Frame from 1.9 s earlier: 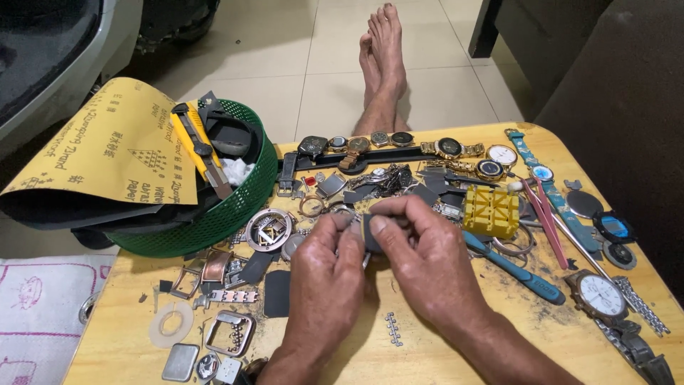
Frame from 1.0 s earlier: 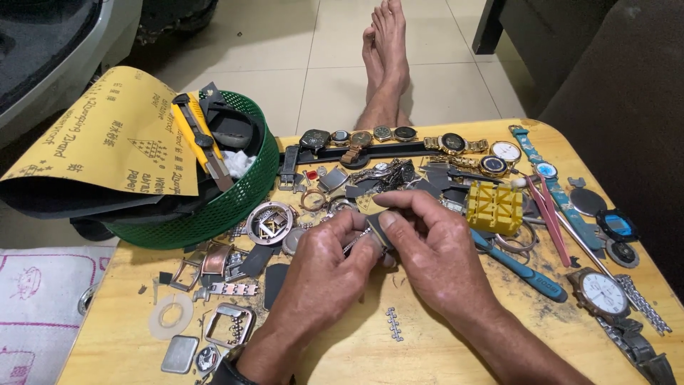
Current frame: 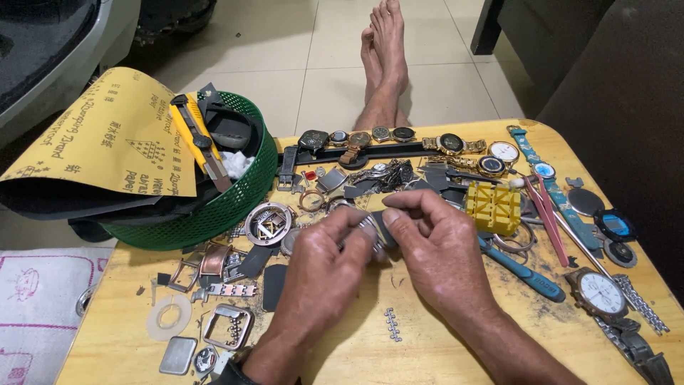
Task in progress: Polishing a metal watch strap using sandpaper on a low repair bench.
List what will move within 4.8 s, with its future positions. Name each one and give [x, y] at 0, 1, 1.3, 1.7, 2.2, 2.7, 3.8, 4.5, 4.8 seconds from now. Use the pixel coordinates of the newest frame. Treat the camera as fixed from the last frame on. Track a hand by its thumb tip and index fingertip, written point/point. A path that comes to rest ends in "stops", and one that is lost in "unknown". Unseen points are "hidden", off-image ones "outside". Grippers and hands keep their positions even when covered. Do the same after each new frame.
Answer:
small folded gray sandpaper piece: [384, 229] [377, 234] [381, 226] [377, 230] [379, 225] [379, 224] [381, 224] [386, 219] [390, 214]
left hand: [370, 237]/[383, 236] [365, 234]/[380, 229] [374, 239]/[384, 240] [370, 229]/[379, 230] [366, 236]/[379, 239] [366, 234]/[379, 238] [355, 220]/[370, 226] [369, 228]/[381, 241] [374, 237]/[388, 236]
right hand: [390, 221]/[386, 206] [384, 226]/[380, 213] [389, 221]/[385, 206] [384, 224]/[381, 209] [386, 219]/[383, 207] [386, 217]/[383, 205] [389, 221]/[387, 209] [393, 207]/[401, 191] [399, 202]/[404, 190]

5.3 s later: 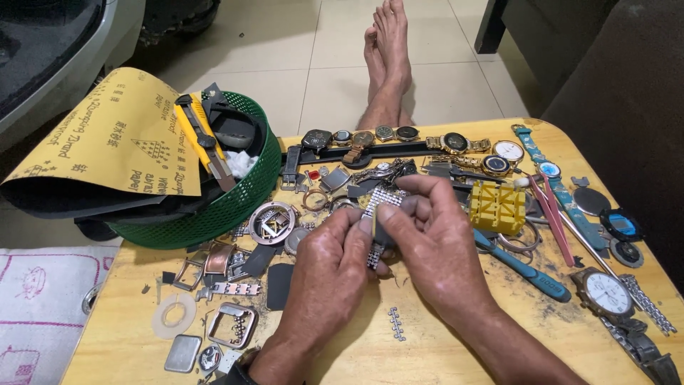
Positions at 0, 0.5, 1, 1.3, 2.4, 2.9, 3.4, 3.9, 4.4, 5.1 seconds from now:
small folded gray sandpaper piece: [383, 228] [391, 210] [383, 233] [389, 212] [392, 211] [382, 222] [384, 224] [380, 213] [385, 216] [380, 225]
silver watch case with metal link strap: [378, 237] [387, 237] [385, 240] [390, 240] [385, 235] [374, 248] [379, 251] [377, 249] [382, 256] [376, 254]
left hand: [369, 230]/[383, 231] [376, 234]/[389, 247] [370, 236]/[383, 249] [379, 236]/[394, 245] [373, 232]/[386, 240] [369, 219]/[378, 236] [364, 219]/[375, 239] [363, 220]/[374, 235] [368, 224]/[371, 247] [362, 217]/[367, 241]
right hand: [386, 214]/[398, 181] [399, 200]/[408, 178] [383, 218]/[392, 185] [395, 202]/[402, 184] [402, 198]/[413, 179] [385, 213]/[377, 203] [388, 212]/[391, 190] [386, 211]/[380, 189] [392, 211]/[375, 195] [384, 217]/[386, 210]

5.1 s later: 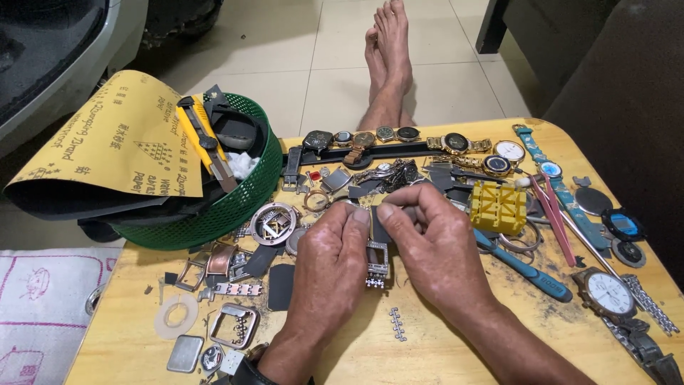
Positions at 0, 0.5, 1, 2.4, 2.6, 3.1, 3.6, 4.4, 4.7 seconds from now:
right hand: [385, 217]/[386, 211] [387, 215]/[386, 211] [392, 213]/[393, 206] [387, 215]/[386, 199] [380, 223]/[379, 202] [381, 224]/[377, 217] [388, 214]/[394, 193] [391, 214]/[393, 207] [384, 215]/[392, 193]

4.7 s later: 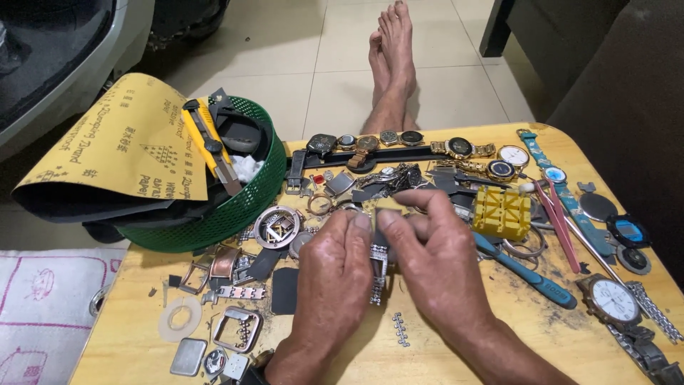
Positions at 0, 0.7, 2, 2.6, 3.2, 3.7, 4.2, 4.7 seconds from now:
small folded gray sandpaper piece: [382, 230] [382, 235] [388, 229] [388, 224] [388, 234] [385, 238] [390, 230] [396, 231]
silver watch case with metal link strap: [378, 265] [384, 265] [383, 265] [383, 263] [387, 267] [379, 264] [388, 259] [393, 249]
left hand: [365, 223]/[374, 244] [364, 220]/[371, 250] [370, 222]/[374, 248] [373, 222]/[376, 253] [377, 242]/[394, 243] [370, 233]/[390, 231] [371, 242]/[396, 228] [382, 248]/[388, 209]
right hand: [388, 221]/[395, 199] [391, 231]/[390, 213] [392, 230]/[401, 205] [389, 226]/[393, 210] [394, 228]/[397, 220] [391, 233]/[394, 226] [398, 224]/[402, 218] [406, 220]/[417, 206]

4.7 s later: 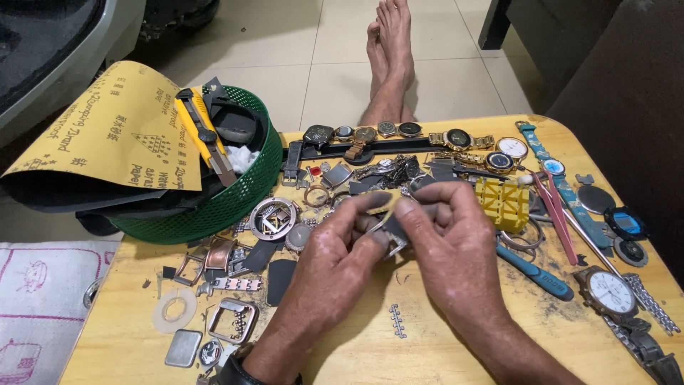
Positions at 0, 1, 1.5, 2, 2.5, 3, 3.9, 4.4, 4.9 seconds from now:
small folded gray sandpaper piece: [394, 222] [398, 212] [391, 222] [405, 210] [398, 214] [391, 221] [409, 210] [406, 211] [413, 211]
left hand: [379, 239]/[386, 200] [370, 223]/[377, 204] [388, 236]/[389, 235] [385, 233]/[388, 236] [385, 232]/[388, 235] [379, 233]/[386, 232] [386, 238]/[393, 236] stops
right hand: [405, 211]/[415, 198] [396, 208]/[408, 186] [390, 214]/[398, 189] [407, 204]/[414, 187] [391, 221]/[405, 184] [394, 212]/[396, 200] [412, 202]/[420, 180] stops

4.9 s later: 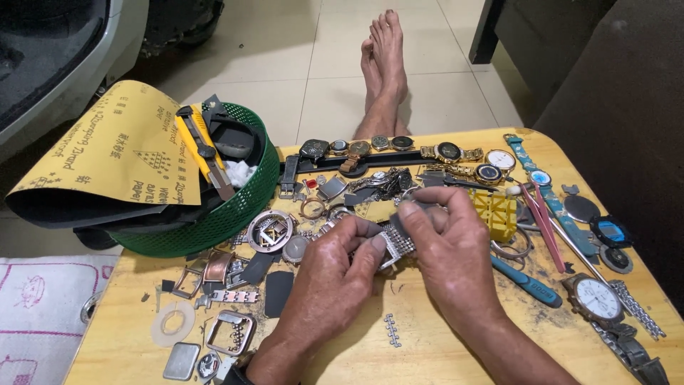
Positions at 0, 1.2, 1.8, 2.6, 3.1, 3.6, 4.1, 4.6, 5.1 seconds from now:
small folded gray sandpaper piece: [406, 219] [406, 225] [417, 228] [419, 227] [411, 223] [413, 220] [404, 230] [427, 224] [461, 240]
left hand: [381, 247]/[386, 247] [380, 249]/[393, 246] [384, 254]/[395, 247] [387, 252]/[399, 250] [388, 260]/[399, 253] [390, 256]/[402, 246] [384, 246]/[393, 246] [380, 246]/[389, 248] [386, 248]/[394, 245]
right hand: [405, 215]/[415, 193] [398, 228]/[411, 199] [404, 242]/[413, 203] [410, 234]/[410, 209] [414, 221]/[414, 204] [418, 216]/[419, 198] [406, 228]/[416, 193] [414, 227]/[421, 206] [453, 248]/[448, 235]

